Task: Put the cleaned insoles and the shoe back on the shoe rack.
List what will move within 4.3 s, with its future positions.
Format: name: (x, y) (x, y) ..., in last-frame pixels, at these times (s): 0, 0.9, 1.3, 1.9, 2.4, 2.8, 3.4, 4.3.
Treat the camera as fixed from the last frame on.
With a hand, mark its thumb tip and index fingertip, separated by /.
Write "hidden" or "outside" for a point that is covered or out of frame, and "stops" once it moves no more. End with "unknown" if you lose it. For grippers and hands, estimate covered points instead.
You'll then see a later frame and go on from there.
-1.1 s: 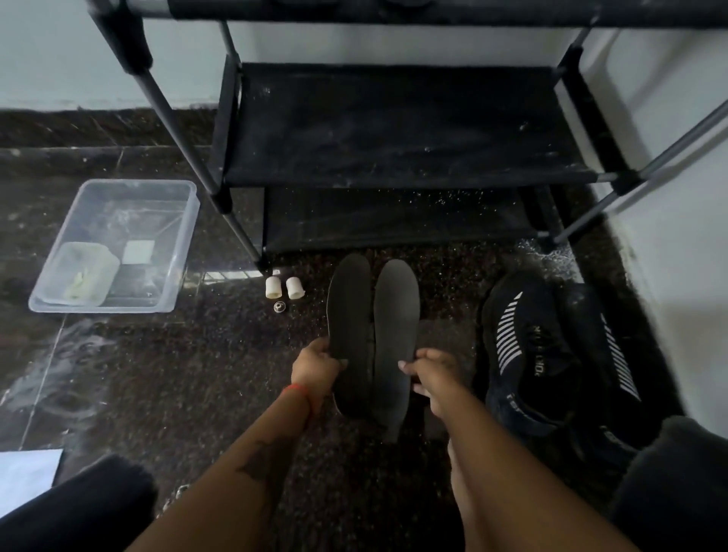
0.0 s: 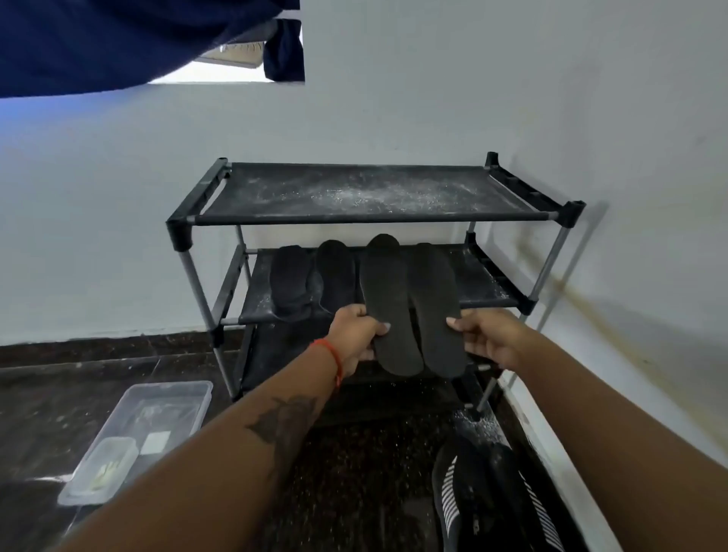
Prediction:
dark insole: (389, 305) (383, 265) (383, 273) stops
dark insole: (436, 308) (424, 271) stops
black sport shoe: (464, 501) (464, 501) (464, 501) (464, 501) (464, 505) (460, 504) (455, 406) (333, 141)
black sport shoe: (523, 501) (523, 501) (523, 501) (523, 501) (524, 518) (524, 508) (558, 428) (440, 146)
left hand: (388, 326)/(387, 315) (389, 276)/(382, 278) (453, 320)/(426, 289) (485, 516)/(448, 466) (469, 542)/(454, 501) (455, 510)/(458, 503) (445, 406)/(438, 412) (307, 122)/(309, 140)
right hand: (446, 326)/(442, 318) (434, 269)/(449, 274) (470, 307)/(487, 290) (539, 527)/(562, 505) outside (563, 538)/(554, 534) (620, 419)/(628, 423) (490, 117)/(486, 118)

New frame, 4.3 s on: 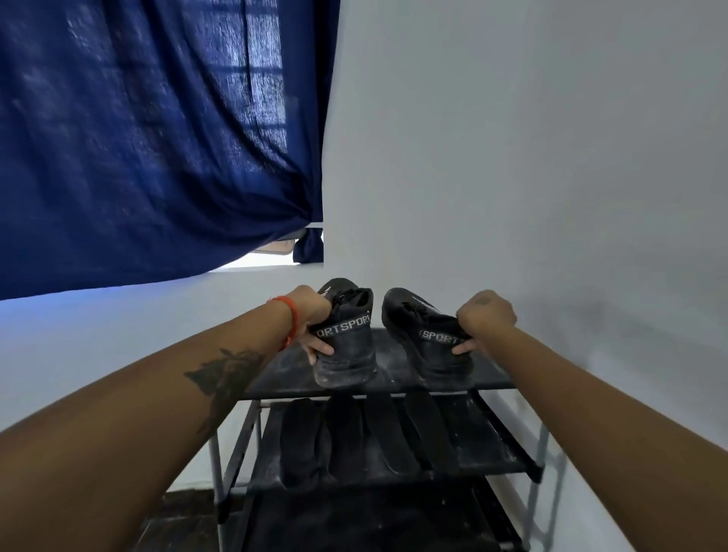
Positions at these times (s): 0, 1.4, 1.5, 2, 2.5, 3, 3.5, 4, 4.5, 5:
black sport shoe: (344, 332) (351, 345) (350, 347) (343, 350) hidden hidden hidden hidden hidden hidden
black sport shoe: (428, 335) (401, 346) (402, 346) (397, 353) hidden hidden hidden hidden hidden hidden
left hand: (325, 325)/(325, 335) (375, 362)/(336, 322) (379, 365)/(332, 319) outside/(263, 513) outside outside outside outside outside outside
right hand: (463, 320)/(460, 319) (386, 359)/(414, 332) (385, 360)/(423, 327) outside/(373, 505) outside outside outside outside outside outside

